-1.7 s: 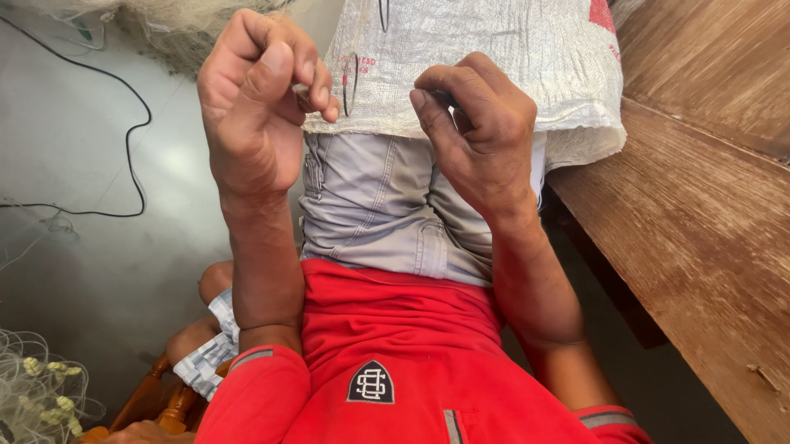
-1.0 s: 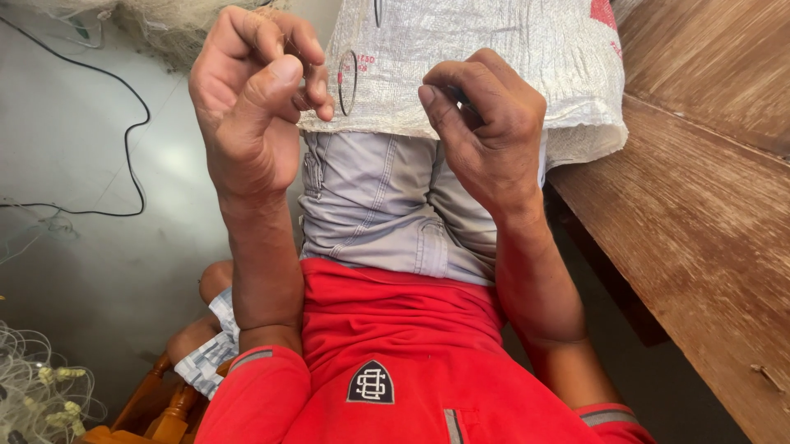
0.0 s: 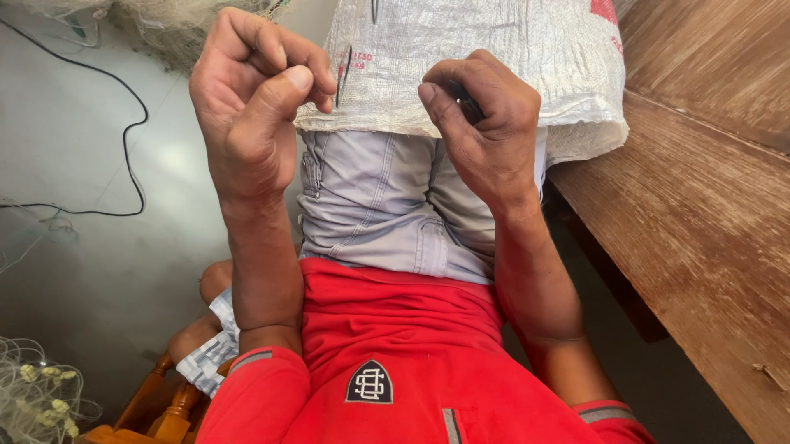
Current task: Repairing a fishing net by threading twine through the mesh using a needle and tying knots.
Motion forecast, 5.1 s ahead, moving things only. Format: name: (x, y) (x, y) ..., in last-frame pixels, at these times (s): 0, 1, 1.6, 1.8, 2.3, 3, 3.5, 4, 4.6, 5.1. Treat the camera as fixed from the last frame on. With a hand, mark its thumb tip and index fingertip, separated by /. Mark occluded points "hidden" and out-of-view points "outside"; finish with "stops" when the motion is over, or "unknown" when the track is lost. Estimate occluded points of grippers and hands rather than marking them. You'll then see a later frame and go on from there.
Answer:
black netting needle: (468, 106) (472, 101) (404, 102) (391, 94) (389, 79) (382, 82) (436, 81) (469, 99) (440, 205) (445, 248)
thin dark metal ring: (343, 76) (345, 76) (359, 65) hidden hidden hidden (362, 82) (364, 86) (370, 93) (390, 115)
left hand: (305, 76)/(278, 68) (305, 74)/(273, 69) (326, 75)/(301, 73) (328, 85)/(310, 78) (329, 82)/(301, 73) (312, 85)/(281, 70) (309, 70)/(286, 64) (324, 74)/(303, 66) (358, 96)/(331, 80) (378, 118)/(350, 103)
right hand: (425, 84)/(428, 93) (431, 80)/(432, 88) (349, 92)/(352, 89) (339, 90)/(335, 83) (354, 87)/(349, 92) (339, 91)/(340, 95) (397, 84)/(382, 88) (432, 100)/(409, 93) (409, 205)/(389, 199) (417, 242)/(401, 237)

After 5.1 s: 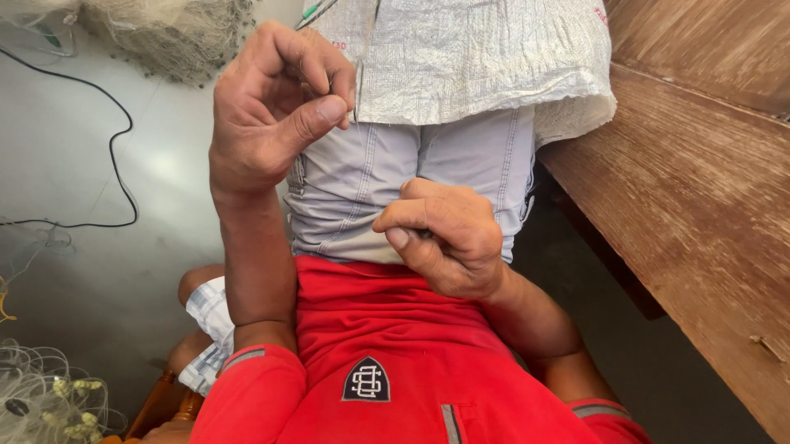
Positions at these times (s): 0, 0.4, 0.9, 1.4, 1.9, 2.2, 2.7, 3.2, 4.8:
black netting needle: (423, 233) (426, 236) (422, 251) hidden hidden hidden (477, 182) (333, 166) hidden
thin dark metal ring: (355, 96) (356, 96) (357, 103) (352, 117) (330, 177) (331, 175) (334, 160) (339, 166) (368, 144)
left hand: (342, 101)/(312, 87) (342, 105)/(312, 91) (340, 118)/(315, 100) (341, 133)/(312, 115) (346, 155)/(302, 142) (339, 149)/(289, 143) (246, 119)/(256, 113) (241, 140)/(259, 127) (317, 136)/(292, 117)
right hand: (393, 229)/(378, 225) (397, 230)/(383, 228) (382, 234)/(369, 235) (380, 244)/(369, 250) (363, 255)/(351, 261) (365, 262)/(351, 264) (465, 194)/(470, 140) (365, 172)/(338, 156) (451, 76)/(417, 75)

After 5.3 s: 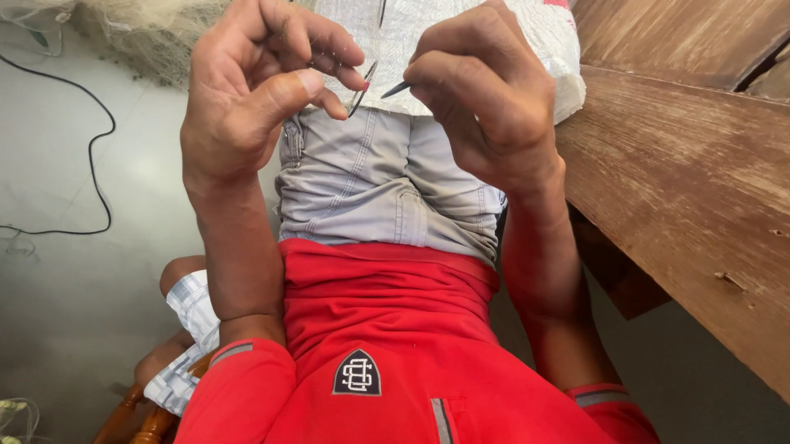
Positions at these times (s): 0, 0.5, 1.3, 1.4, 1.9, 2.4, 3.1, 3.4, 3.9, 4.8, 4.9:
black netting needle: (400, 88) (395, 89) (495, 43) (505, 47) (463, 38) hidden hidden hidden hidden (322, 157) (317, 154)
thin dark metal ring: (363, 89) (364, 101) (364, 88) (361, 92) (357, 88) (353, 95) (348, 105) (342, 108) (342, 103) (369, 70) (369, 70)
left hand: (315, 80)/(296, 64) (314, 86)/(296, 70) (335, 93)/(307, 64) (328, 93)/(303, 63) (333, 90)/(303, 71) (328, 101)/(303, 83) (331, 108)/(303, 80) (326, 111)/(298, 81) (323, 108)/(297, 84) (307, 75)/(290, 62) (315, 78)/(294, 60)
right hand: (419, 69)/(412, 76) (402, 75)/(400, 91) (497, 62)/(486, 20) (464, 67)/(461, 30) (426, 63)/(409, 69) (447, 32)/(485, 55) (442, 6)/(477, 16) (446, 5)/(491, 14) outside/(489, 12) (311, 148)/(300, 144) (311, 147)/(298, 143)

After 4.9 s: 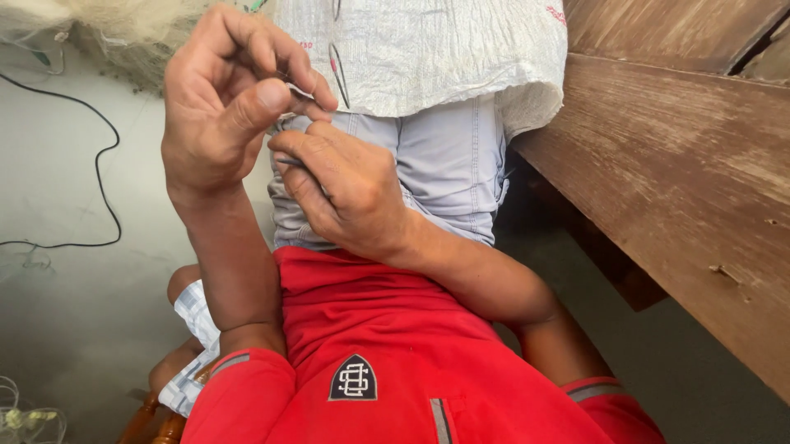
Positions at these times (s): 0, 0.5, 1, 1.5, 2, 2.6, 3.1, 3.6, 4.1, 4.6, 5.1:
black netting needle: (294, 162) (279, 161) (265, 170) (341, 63) (329, 105) (290, 118) (295, 106) (301, 95) (299, 112) (305, 136) (399, 114)
thin dark metal ring: (339, 75) (346, 78) (332, 82) (325, 79) (328, 110) (319, 102) (311, 95) (310, 112) (314, 115) (330, 103) (316, 93)
left hand: (282, 87)/(264, 69) (319, 126)/(272, 72) (306, 90)/(258, 68) (284, 77)/(251, 69) (290, 101)/(253, 95) (295, 89)/(264, 84) (263, 95)/(226, 81) (266, 105)/(230, 87) (278, 104)/(244, 95) (285, 93)/(261, 86) (273, 97)/(243, 86)
right hand: (288, 155)/(274, 152) (288, 152)/(285, 153) (265, 171)/(266, 140) (346, 68)/(337, 36) (328, 106)/(341, 91) (299, 116)/(287, 90) (365, 80)/(345, 63) (320, 81)/(311, 79) (318, 100)/(313, 94) (323, 178)/(320, 178) (361, 117)/(357, 91)

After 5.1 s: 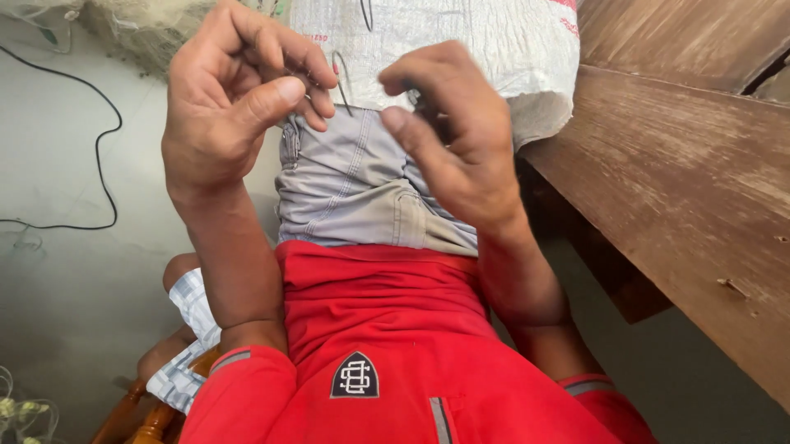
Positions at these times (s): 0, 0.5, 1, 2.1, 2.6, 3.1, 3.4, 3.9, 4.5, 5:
black netting needle: (426, 109) (414, 168) (407, 192) (506, 76) (463, 90) (390, 62) (368, 60) (361, 83) (349, 80) (328, 123)
thin dark metal ring: (342, 83) (339, 87) (329, 84) (332, 93) (323, 74) (334, 103) (332, 120) (334, 131) (334, 129) (340, 144)
left hand: (300, 84)/(270, 70) (321, 98)/(273, 72) (323, 98)/(268, 63) (328, 97)/(277, 71) (276, 81)/(241, 63) (288, 84)/(264, 73) (291, 95)/(269, 85) (293, 98)/(280, 90) (302, 97)/(287, 93) (304, 98)/(295, 82)
right hand: (389, 109)/(385, 83) (375, 176)/(369, 182) (370, 199)/(365, 201) (468, 104)/(458, 103) (448, 104)/(434, 59) (404, 53)/(380, 62) (389, 50)/(372, 65) (399, 54)/(368, 86) (378, 48)/(377, 78) (318, 123)/(287, 86)

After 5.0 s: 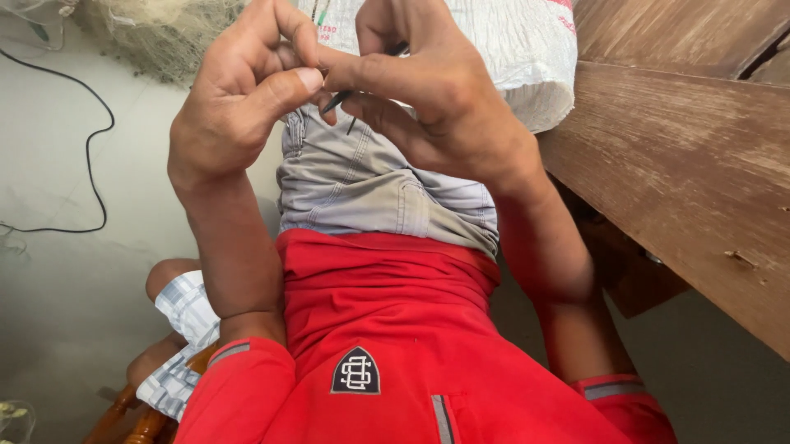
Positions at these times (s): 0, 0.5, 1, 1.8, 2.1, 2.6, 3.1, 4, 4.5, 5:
black netting needle: (346, 94) hidden hidden (383, 91) (623, 59) (430, 140) (424, 176) (440, 185) (450, 141) (383, 116)
thin dark metal ring: (352, 123) (367, 106) (351, 103) (351, 106) (352, 108) (328, 96) (345, 104) (336, 106) (334, 94) (331, 81)
left hand: (318, 75)/(309, 59) (330, 94)/(309, 65) (330, 79)/(295, 68) (343, 82)/(308, 67) (304, 66)/(274, 57) (293, 61)/(260, 50) (305, 75)/(275, 64) (300, 77)/(267, 70) (291, 76)/(259, 66) (279, 67)/(248, 73)
right hand: (335, 94)/(307, 54) (229, 342)/(229, 339) (394, 171)/(375, 166) (368, 96)/(366, 51) (591, 84)/(591, 52) (398, 142)/(399, 134) (385, 178)/(376, 175) (412, 187)/(402, 186) (422, 150)/(411, 147) (342, 125)/(347, 104)

